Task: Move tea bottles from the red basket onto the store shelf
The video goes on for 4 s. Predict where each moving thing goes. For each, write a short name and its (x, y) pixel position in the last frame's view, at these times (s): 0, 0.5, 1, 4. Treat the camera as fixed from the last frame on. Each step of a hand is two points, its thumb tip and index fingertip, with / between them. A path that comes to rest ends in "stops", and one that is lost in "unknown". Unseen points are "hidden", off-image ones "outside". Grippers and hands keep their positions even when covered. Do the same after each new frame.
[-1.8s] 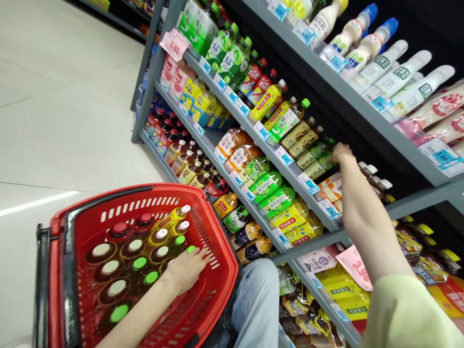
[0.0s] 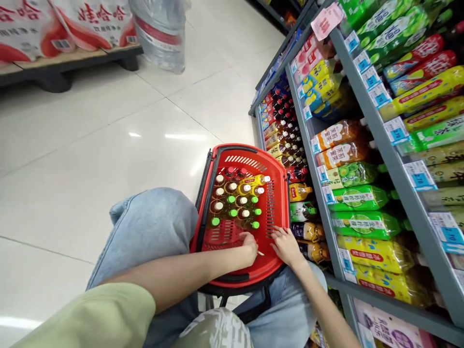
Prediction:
left hand: (246, 261)/(252, 260) (242, 250)/(243, 247) (242, 236)/(249, 233) (278, 208)/(278, 200)
right hand: (272, 240)/(270, 235) (253, 233)/(252, 222) (244, 236)/(242, 230) (256, 240)/(254, 232)

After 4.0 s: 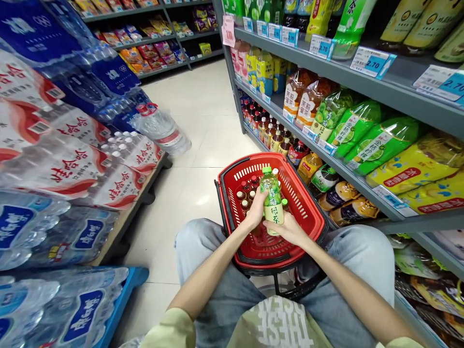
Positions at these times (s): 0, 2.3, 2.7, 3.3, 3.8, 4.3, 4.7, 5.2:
green plum tea bottle with green cap: (272, 202) (278, 200) (277, 201) (278, 200) (278, 201) (281, 198) (279, 200) (279, 201)
left hand: (267, 190)/(269, 184) (273, 183)/(278, 179) (274, 186)/(276, 180) unknown
right hand: (265, 223)/(267, 218) (283, 202)/(274, 207) (282, 203)/(276, 210) (280, 205)/(276, 209) (275, 213)/(274, 208) (286, 205)/(271, 209) (280, 210)/(269, 211) (279, 216)/(271, 210)

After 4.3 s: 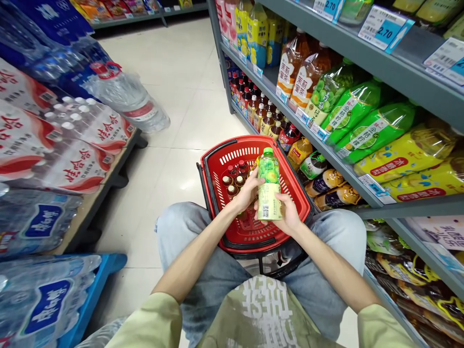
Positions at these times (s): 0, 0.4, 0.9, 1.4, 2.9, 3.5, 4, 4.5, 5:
left hand: (266, 179)/(269, 165) (263, 182)/(268, 168) (263, 181)/(268, 168) (269, 180)/(258, 161) (260, 171)/(261, 166) (258, 170)/(259, 166) (257, 169)/(258, 166) (258, 170)/(259, 162) (264, 173)/(262, 161)
right hand: (274, 193)/(257, 196) (267, 198)/(256, 199) (266, 204)/(258, 198) (262, 194)/(261, 190) (263, 200)/(261, 196) (261, 217)/(259, 197) (270, 213)/(260, 201) (273, 201)/(258, 200) (271, 193)/(259, 197)

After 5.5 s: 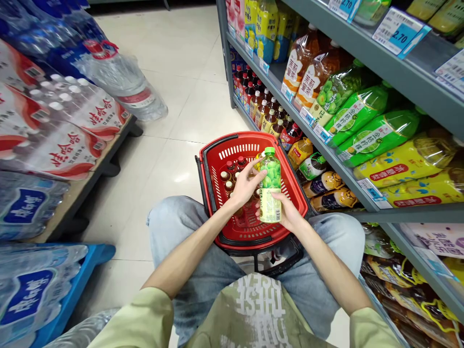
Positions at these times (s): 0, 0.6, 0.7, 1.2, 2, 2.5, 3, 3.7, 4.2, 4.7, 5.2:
green plum tea bottle with green cap: (270, 187) (268, 187) (267, 187) (268, 191) (271, 188) (272, 188) (266, 190) (266, 190) (264, 193) (262, 193) (262, 198)
left hand: (267, 170)/(265, 159) (263, 169)/(263, 158) (263, 169)/(263, 159) (263, 170)/(264, 162) (269, 177)/(261, 164) (269, 174)/(265, 170) (269, 172)/(272, 171) (272, 177)/(269, 172) (270, 173)/(266, 179) (271, 174)/(267, 174) (269, 179)/(266, 180)
right hand: (271, 194)/(260, 195) (267, 214)/(260, 201) (268, 216)/(259, 201) (276, 215)/(257, 205) (270, 192)/(265, 196) (275, 199)/(265, 198) (269, 216)/(260, 204) (264, 192)/(258, 195) (270, 200)/(256, 198) (263, 217)/(255, 199) (264, 216)/(255, 203)

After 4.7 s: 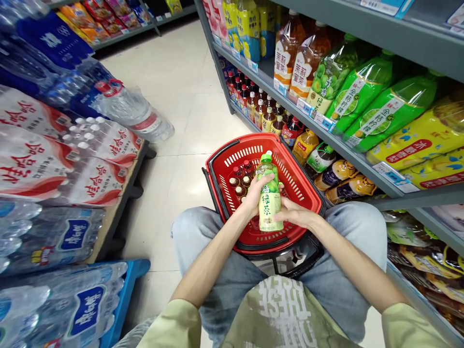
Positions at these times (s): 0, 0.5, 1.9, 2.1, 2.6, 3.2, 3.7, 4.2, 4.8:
green plum tea bottle with green cap: (269, 194) (270, 200) (268, 191) (269, 196) (270, 194) (274, 192) (275, 188) (278, 187) (285, 184)
left hand: (275, 175)/(271, 175) (274, 179)/(272, 181) (258, 167)/(268, 173) (259, 171)/(269, 177) (261, 169)/(270, 173) (272, 176)/(274, 172) (271, 176)/(268, 168) (279, 178)/(270, 167) (273, 172)/(272, 161)
right hand: (273, 219)/(263, 201) (274, 218)/(264, 206) (263, 207)/(261, 193) (263, 208)/(261, 199) (264, 202)/(263, 194) (266, 202)/(270, 192) (274, 185)/(267, 191) (268, 197)/(269, 188) (284, 182)/(272, 189)

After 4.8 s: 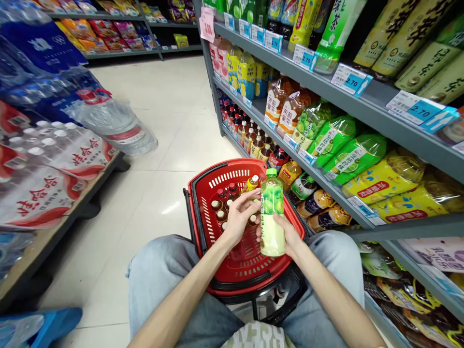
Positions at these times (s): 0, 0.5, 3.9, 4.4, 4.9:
green plum tea bottle with green cap: (273, 215) (272, 221) (455, 23) (458, 22) (458, 22)
left hand: (262, 203)/(261, 191) (270, 210)/(268, 192) (441, 57)/(423, 29) (301, 161)/(298, 165) (248, 218)/(251, 211)
right hand: (272, 213)/(259, 219) (282, 210)/(258, 227) (261, 210)/(260, 202) (264, 211)/(260, 202) (255, 240)/(255, 230)

